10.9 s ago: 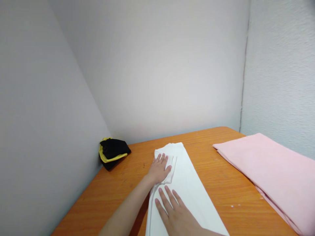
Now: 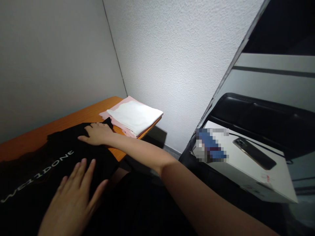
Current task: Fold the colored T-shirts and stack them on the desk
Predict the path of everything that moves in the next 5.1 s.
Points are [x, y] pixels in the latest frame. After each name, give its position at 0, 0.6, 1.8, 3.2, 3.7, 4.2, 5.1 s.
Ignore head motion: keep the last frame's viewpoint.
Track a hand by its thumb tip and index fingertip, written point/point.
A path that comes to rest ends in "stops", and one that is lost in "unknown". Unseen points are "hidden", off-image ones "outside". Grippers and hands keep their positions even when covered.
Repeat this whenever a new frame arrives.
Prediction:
black T-shirt with WE11DONE print: [52, 170] [58, 210] outside hidden [28, 194] outside [64, 183]
left hand: [99, 182]/[92, 161] [109, 175]/[110, 173] outside unknown
right hand: [74, 140]/[86, 130] [97, 129]/[99, 126] outside unknown

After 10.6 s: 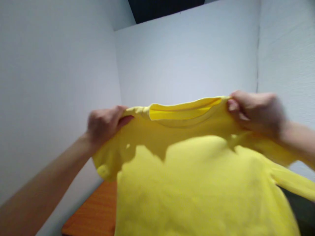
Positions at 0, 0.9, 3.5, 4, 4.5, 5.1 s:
yellow T-shirt: [197, 177] [181, 221] outside outside outside [160, 233]
left hand: [123, 115]/[120, 110] [157, 178]/[152, 170] unknown
right hand: [226, 108]/[226, 110] [192, 177]/[193, 169] [148, 153]/[149, 156] [143, 168]/[144, 167] [144, 195]/[146, 182] [142, 195]/[145, 182]

